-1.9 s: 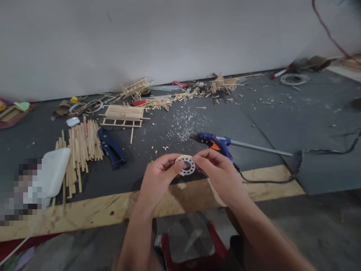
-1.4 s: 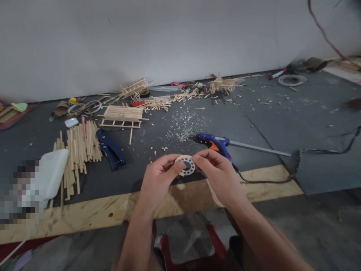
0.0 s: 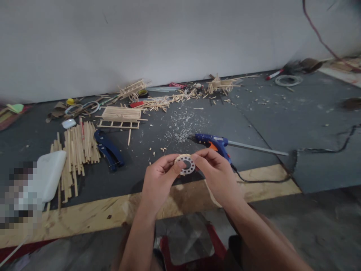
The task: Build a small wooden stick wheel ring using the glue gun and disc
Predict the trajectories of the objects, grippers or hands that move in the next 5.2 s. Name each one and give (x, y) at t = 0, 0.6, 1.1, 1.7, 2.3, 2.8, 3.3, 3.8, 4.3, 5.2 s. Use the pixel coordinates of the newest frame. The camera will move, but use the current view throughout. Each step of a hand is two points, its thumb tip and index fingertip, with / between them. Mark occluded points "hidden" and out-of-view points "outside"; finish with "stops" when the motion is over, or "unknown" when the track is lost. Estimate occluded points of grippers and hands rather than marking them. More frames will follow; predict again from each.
white perforated disc with wooden rim pieces: (185, 165) (184, 164) (186, 161) (182, 162) (172, 163) stops
blue hot glue gun: (214, 143) (214, 143) (214, 143) (214, 143) (216, 145) (223, 148) (220, 159) (218, 161) (218, 160) (220, 157)
left hand: (184, 162)/(184, 157) (181, 160)/(176, 147) (173, 157)/(171, 150) (180, 161)/(180, 155) (169, 163)/(169, 158) (169, 163)/(169, 159) stops
right hand: (192, 155)/(192, 161) (188, 158)/(187, 162) (190, 155)/(189, 160) (194, 157)/(192, 151) (222, 150)/(220, 152) (211, 157)/(209, 154) (203, 168)/(207, 174) (202, 171)/(208, 179) (203, 171)/(206, 178) (206, 167)/(209, 173)

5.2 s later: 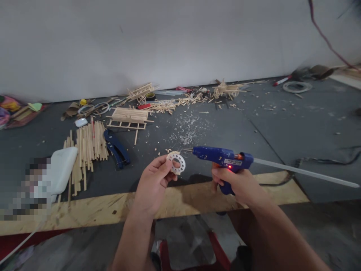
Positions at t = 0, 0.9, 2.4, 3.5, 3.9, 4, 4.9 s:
white perforated disc with wooden rim pieces: (176, 163) (164, 155) (179, 168) (149, 150) (147, 150) (146, 150) (171, 161)
blue hot glue gun: (225, 160) (224, 145) stops
left hand: (173, 160)/(176, 160) (161, 158)/(161, 153) (172, 160)/(174, 160) (147, 151)/(141, 146) (143, 150)/(138, 145) (142, 150)/(136, 146) (166, 159)/(161, 151)
right hand: (210, 169)/(213, 175) (250, 137)/(263, 154) (184, 166)/(184, 169) (173, 168)/(169, 164) (162, 164)/(160, 160) (162, 163)/(160, 161) (188, 161)/(190, 161)

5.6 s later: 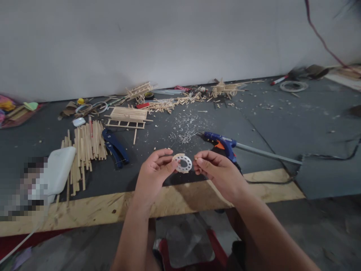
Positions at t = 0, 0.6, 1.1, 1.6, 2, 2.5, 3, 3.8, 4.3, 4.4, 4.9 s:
tiny wooden stick piece: (196, 158) (190, 160) (190, 161) (190, 160) (186, 159) (186, 161) (187, 161) (187, 162) (188, 162) (188, 162) hidden
left hand: (177, 161)/(172, 153) (180, 166)/(178, 159) (181, 165)/(181, 160) (182, 165)/(181, 161) (179, 163)/(178, 159) (182, 162)/(183, 159) (184, 162)/(185, 159) (183, 163)/(187, 162) (185, 162)/(189, 161) (185, 162)/(189, 161) (181, 156)/(181, 155)
right hand: (196, 158)/(195, 160) (192, 160)/(191, 163) (191, 161)/(191, 164) (191, 161)/(190, 163) (190, 162)/(189, 161) (190, 163)/(189, 163) (190, 163)/(189, 163) (190, 164)/(188, 166) (191, 164)/(189, 165) (191, 164)/(189, 165) (192, 163)/(190, 159)

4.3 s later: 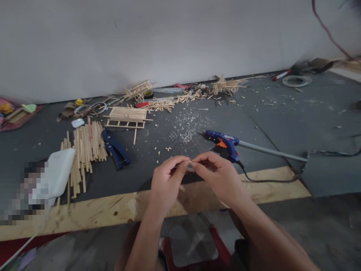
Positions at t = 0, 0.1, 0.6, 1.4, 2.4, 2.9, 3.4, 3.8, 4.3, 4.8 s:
white perforated disc with wooden rim pieces: (190, 166) (190, 166) (187, 165) (181, 163) (177, 163) (178, 163) (178, 164) (175, 165) (157, 164) (152, 161)
blue hot glue gun: (225, 142) (225, 142) (225, 142) (225, 143) (225, 157) (220, 161) (219, 161) (224, 146) (219, 144) (219, 144)
left hand: (187, 162)/(190, 161) (187, 162)/(191, 161) (182, 156)/(183, 155) (176, 157)/(175, 153) (172, 155)/(171, 153) (173, 156)/(171, 154) (173, 156)/(172, 154) (172, 157)/(169, 154) (154, 156)/(153, 154) (150, 154)/(147, 152)
right hand: (193, 164)/(191, 165) (193, 164)/(191, 165) (194, 163)/(192, 159) (239, 145)/(235, 154) (211, 168)/(210, 170) (206, 170)/(214, 182) (206, 170)/(215, 185) (210, 152)/(212, 160) (238, 140)/(240, 147) (172, 168)/(168, 164)

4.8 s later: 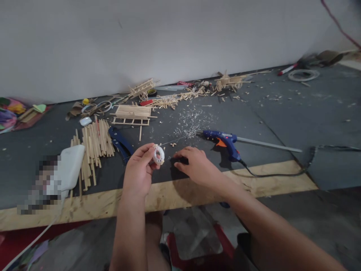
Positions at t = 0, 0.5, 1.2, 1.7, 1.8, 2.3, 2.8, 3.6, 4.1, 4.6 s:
white perforated disc with wooden rim pieces: (159, 154) (152, 154) (168, 160) (193, 163) (196, 164) (198, 166) (197, 166) (198, 161) (198, 163) (199, 164)
tiny wooden stick piece: hidden hidden (189, 150) (201, 156) (203, 157) (203, 160) (200, 159) stops
left hand: (157, 148)/(154, 146) (151, 147)/(147, 146) (165, 151)/(163, 150) (189, 155)/(188, 152) (192, 156)/(191, 153) (194, 159)/(194, 156) stops
right hand: (177, 163)/(173, 159) (165, 157)/(161, 155) (189, 149)/(186, 149) (203, 156)/(204, 150) (205, 156)/(206, 151) (206, 158)/(208, 152) (203, 160)/(204, 152) (204, 159)/(201, 160) stops

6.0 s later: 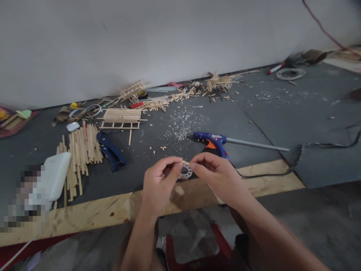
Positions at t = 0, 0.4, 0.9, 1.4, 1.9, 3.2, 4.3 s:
white perforated disc with wooden rim pieces: (184, 171) (185, 171) (184, 170) (186, 170) (185, 169) (187, 168) (170, 165)
left hand: (181, 164)/(182, 161) (181, 164)/(183, 161) (180, 162)/(181, 160) (182, 161)/(181, 158) (182, 162)/(182, 159) (183, 162)/(184, 160) (166, 157)/(166, 155)
right hand: (191, 165)/(190, 169) (190, 165)/(188, 169) (191, 162)/(189, 168) (191, 163)/(190, 166) (191, 162)/(190, 167) (191, 162)/(190, 165) (226, 145)/(227, 154)

